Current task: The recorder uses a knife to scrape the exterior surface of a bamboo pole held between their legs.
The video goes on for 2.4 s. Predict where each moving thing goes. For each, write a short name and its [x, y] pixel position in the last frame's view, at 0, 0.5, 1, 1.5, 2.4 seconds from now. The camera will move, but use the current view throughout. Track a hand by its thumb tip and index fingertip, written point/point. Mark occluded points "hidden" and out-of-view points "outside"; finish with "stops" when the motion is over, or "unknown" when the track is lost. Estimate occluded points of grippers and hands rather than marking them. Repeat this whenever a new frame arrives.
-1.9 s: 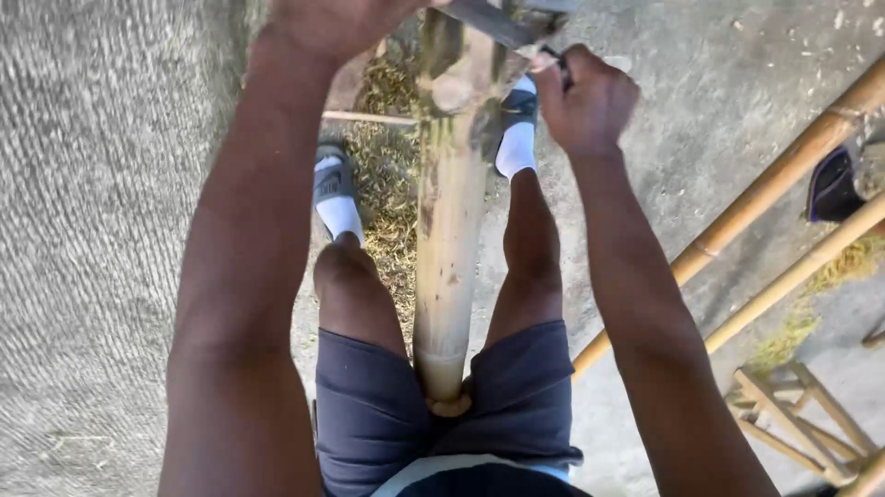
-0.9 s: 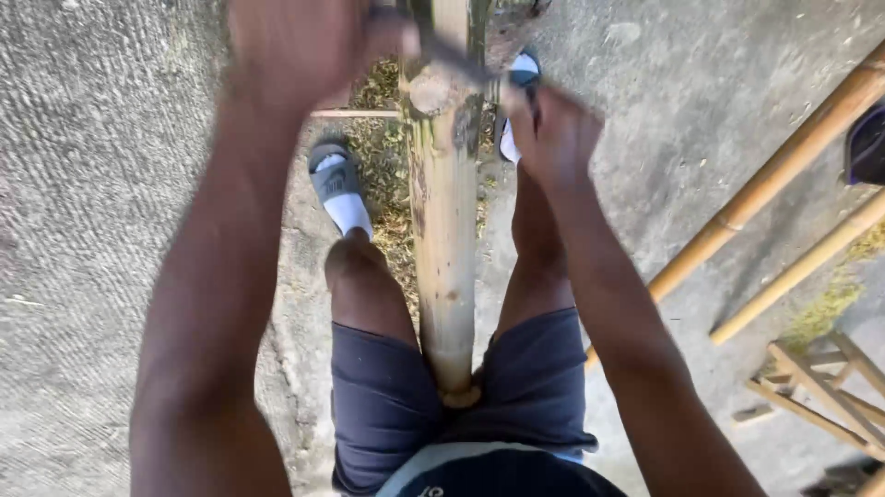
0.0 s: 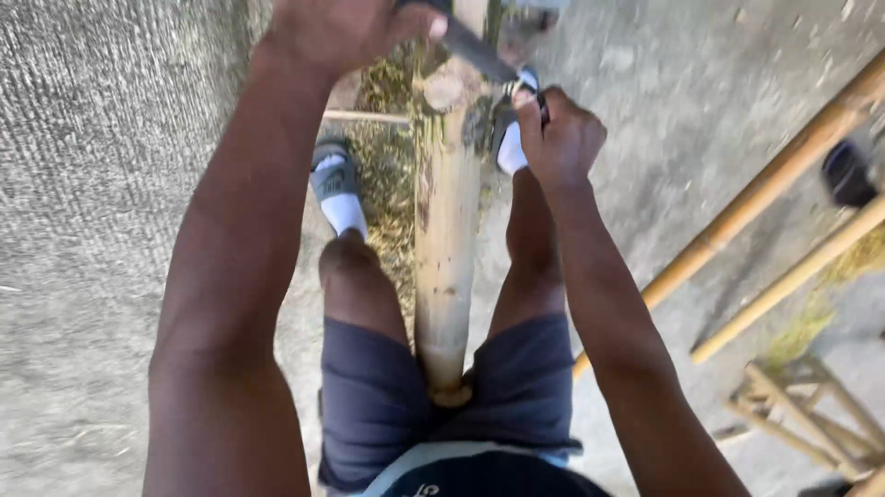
long knife with black handle: [473, 51] [475, 23] [465, 78] [480, 48] [470, 118]
left hand: [438, 54]/[403, 23] [428, 75]/[381, 45] [421, 69]/[372, 39] [438, 91]/[388, 64] [454, 70]/[401, 29]
right hand: [528, 116]/[541, 132] [524, 85]/[550, 111] [524, 89]/[561, 110] [528, 97]/[547, 121] [519, 145]/[527, 146]

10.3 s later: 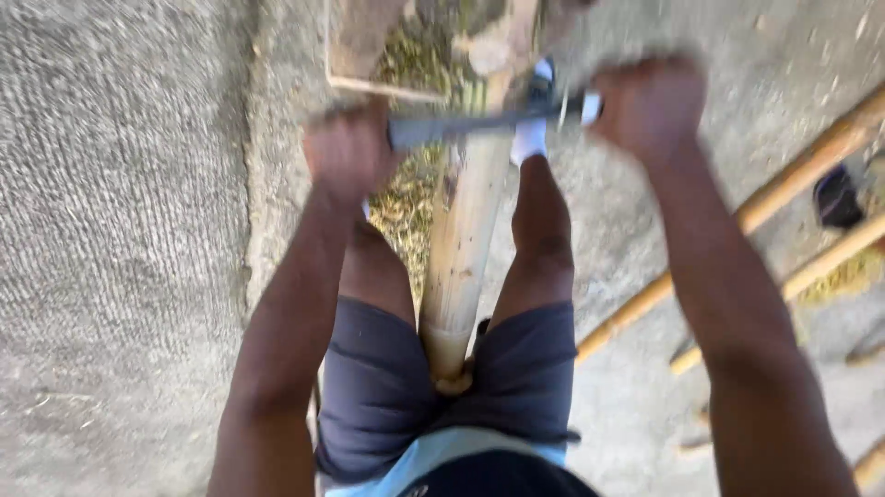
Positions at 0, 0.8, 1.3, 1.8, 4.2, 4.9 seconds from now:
long knife with black handle: [491, 120] [526, 8] [508, 64] [506, 112] [523, 97] [529, 89]
left hand: [387, 110]/[377, 111] [394, 80]/[385, 58] [411, 106]/[387, 98] [413, 154]/[389, 148] unknown
right hand: [602, 94]/[607, 96] [577, 89]/[599, 101] [619, 60]/[623, 49] [607, 99]/[617, 89] [541, 172]/[554, 177] [543, 179]/[562, 180]

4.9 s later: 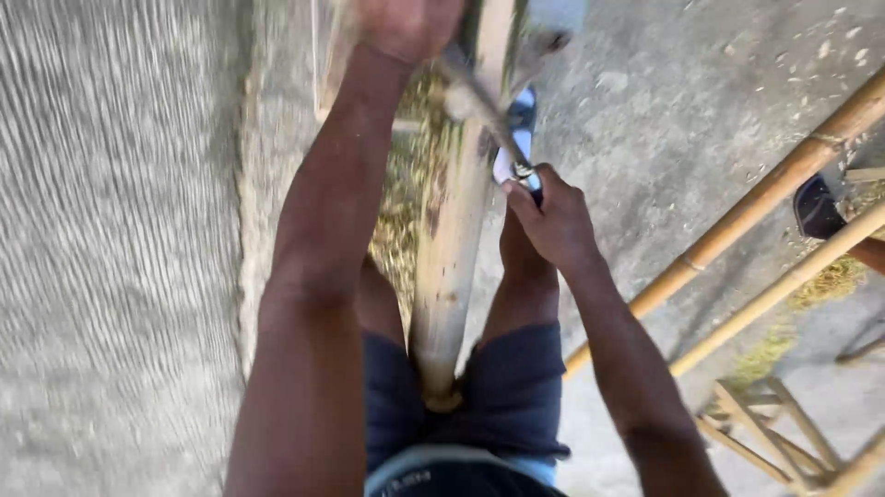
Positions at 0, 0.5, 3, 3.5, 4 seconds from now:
long knife with black handle: [489, 113] [483, 136] [477, 84] [476, 135] [488, 102]
left hand: outside [452, 4]/outside unknown
right hand: [510, 194]/[530, 195] [506, 201]/[528, 203] [519, 160]/[543, 162] [516, 196]/[538, 189] [527, 181]/[552, 181]

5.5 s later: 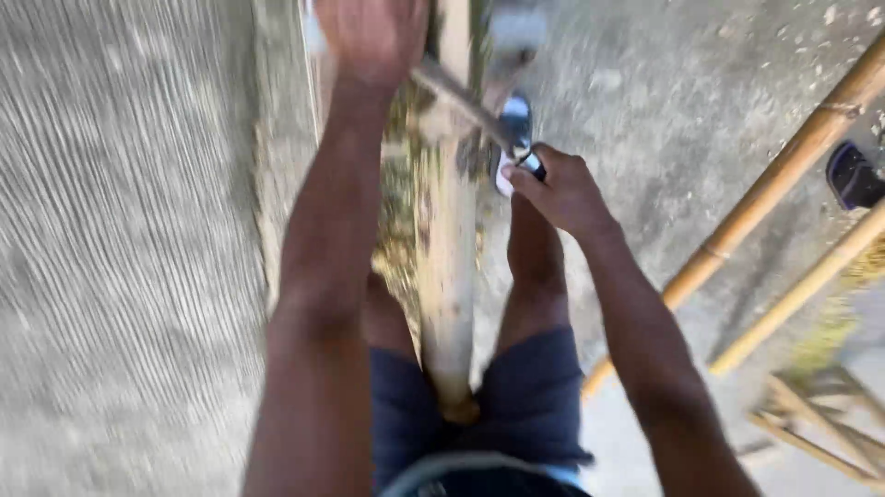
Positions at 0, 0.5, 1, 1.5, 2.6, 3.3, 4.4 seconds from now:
long knife with black handle: [473, 110] [468, 175] [447, 190] [454, 155] [460, 118] [454, 202] [438, 189]
left hand: outside/[403, 25] [395, 48]/[382, 89] [362, 202]/[338, 179] [386, 211]/[366, 201] [377, 176]/[366, 174] [383, 239]/[375, 230] [353, 199]/[332, 182]
right hand: [503, 187]/[525, 188] [513, 214]/[533, 195] [536, 166]/[554, 165] [553, 86]/[556, 79] [564, 55]/[573, 49] [551, 155]/[559, 158] [503, 198]/[537, 171]

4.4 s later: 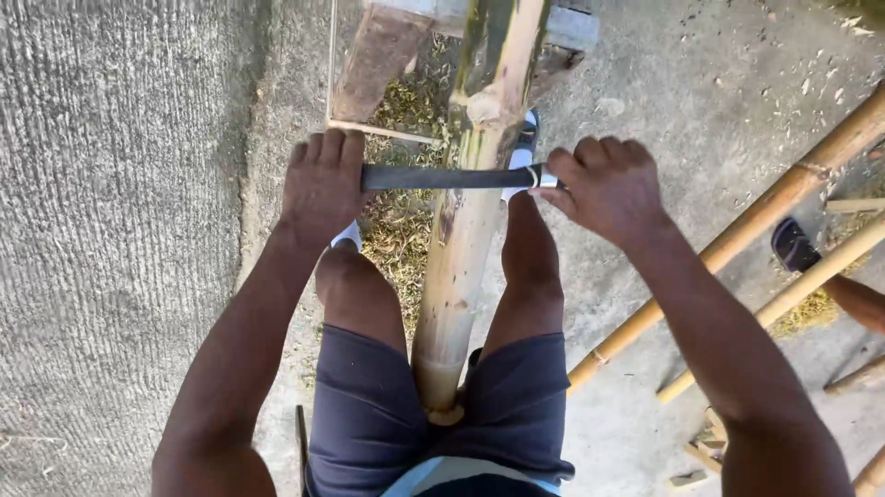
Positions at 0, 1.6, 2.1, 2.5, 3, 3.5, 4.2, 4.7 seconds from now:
long knife with black handle: [467, 178] [510, 124] [510, 99] [500, 113] [514, 108] [511, 98] [494, 155] [509, 78]
left hand: [378, 180]/[358, 160] outside outside/[433, 12] outside/[427, 33] outside outside [442, 46]/[417, 95] [480, 85]/[440, 45]
right hand: [531, 193]/[566, 170] [561, 185]/[566, 179] [554, 177]/[563, 179] [550, 166]/[558, 169] [553, 170]/[563, 175] [546, 169]/[555, 172] [531, 189]/[541, 159] [519, 96]/[540, 103]

